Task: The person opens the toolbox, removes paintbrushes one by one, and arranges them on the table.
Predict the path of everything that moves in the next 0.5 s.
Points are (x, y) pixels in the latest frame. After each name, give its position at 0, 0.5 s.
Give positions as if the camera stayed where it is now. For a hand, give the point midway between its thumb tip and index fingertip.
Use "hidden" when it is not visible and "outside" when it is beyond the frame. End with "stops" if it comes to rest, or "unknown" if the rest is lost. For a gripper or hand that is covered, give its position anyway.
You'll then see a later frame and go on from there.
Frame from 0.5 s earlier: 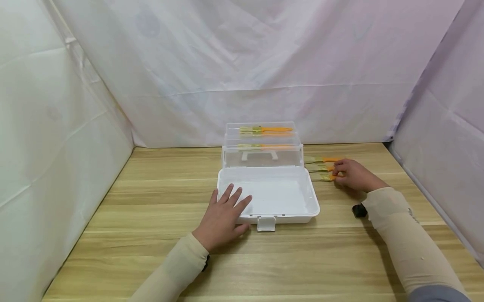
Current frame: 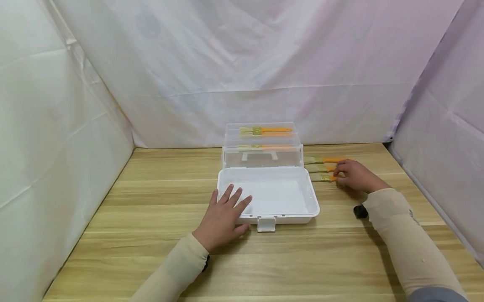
right hand: (339, 179) (329, 157)

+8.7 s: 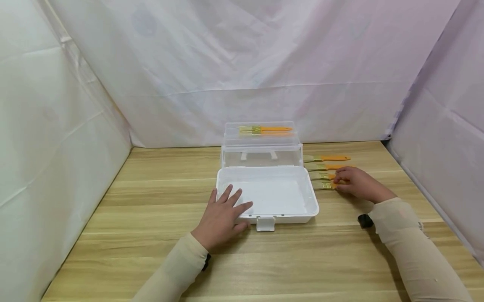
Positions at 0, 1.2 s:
right hand: (338, 187) (298, 136)

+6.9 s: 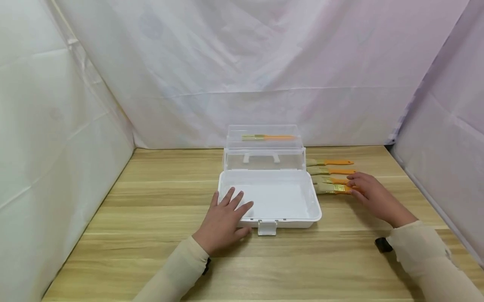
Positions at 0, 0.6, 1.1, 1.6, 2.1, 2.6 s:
orange-handled paintbrush: (346, 189) (340, 199) stops
right hand: (351, 191) (345, 201) (345, 205) (344, 203) (346, 195) (329, 164)

